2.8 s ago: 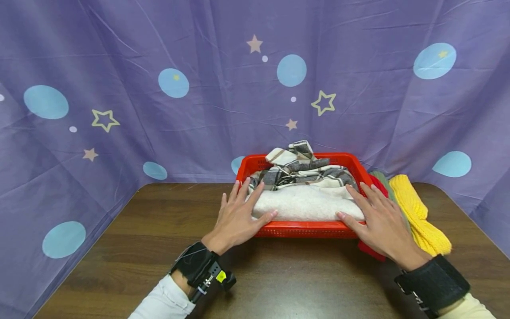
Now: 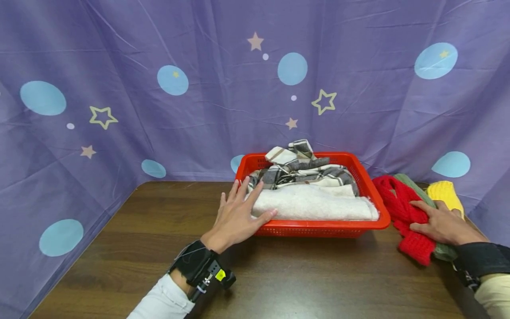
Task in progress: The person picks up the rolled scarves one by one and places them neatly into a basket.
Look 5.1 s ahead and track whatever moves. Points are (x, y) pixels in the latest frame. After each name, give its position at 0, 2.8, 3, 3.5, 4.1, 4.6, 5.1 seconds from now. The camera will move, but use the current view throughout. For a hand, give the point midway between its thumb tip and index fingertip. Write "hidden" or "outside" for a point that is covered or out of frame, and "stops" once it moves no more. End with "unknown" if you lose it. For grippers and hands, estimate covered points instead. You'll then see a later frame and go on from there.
yellow knit scarf: (447, 200) (453, 167) (434, 156) (367, 142) (318, 161) (312, 140) (307, 142)
red knit scarf: (405, 216) (396, 224) stops
right hand: (407, 214) (461, 175) (442, 162) (370, 143) (314, 159) (330, 139) (324, 140)

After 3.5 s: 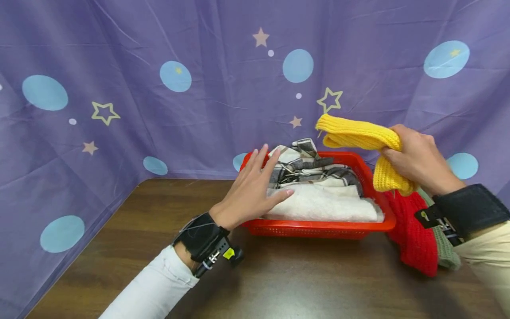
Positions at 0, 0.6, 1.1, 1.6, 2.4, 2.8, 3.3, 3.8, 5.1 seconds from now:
yellow knit scarf: (373, 142) (323, 161) (317, 139) (311, 141) (307, 155) (305, 157) (311, 155) stops
left hand: (281, 170) (290, 158) (284, 138) (287, 141) (278, 161) (279, 165) (276, 160) (267, 186) unknown
right hand: (377, 143) (318, 159) (336, 139) (329, 139) (322, 161) unknown

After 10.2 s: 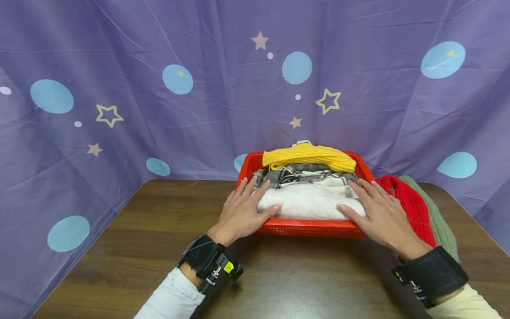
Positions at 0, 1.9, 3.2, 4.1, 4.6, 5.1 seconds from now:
green knit scarf: (436, 218) hidden hidden (313, 160) (308, 168) (307, 172)

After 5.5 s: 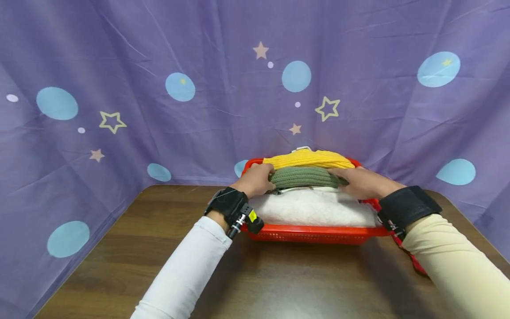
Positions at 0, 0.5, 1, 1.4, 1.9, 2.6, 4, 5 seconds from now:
left hand: (269, 181) (273, 190) (269, 195) (270, 196) unknown
right hand: (326, 180) (334, 190) (342, 194) stops

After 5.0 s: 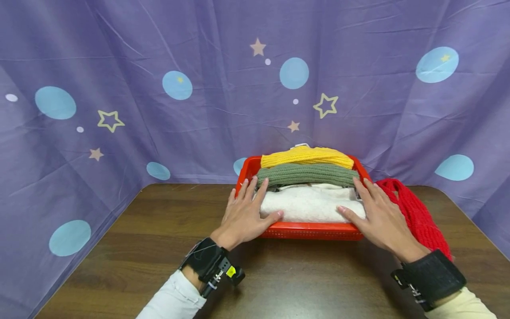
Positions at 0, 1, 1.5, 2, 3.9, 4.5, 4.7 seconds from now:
red knit scarf: (419, 220) (419, 220) (419, 220) (419, 220) (419, 203) (374, 149) hidden

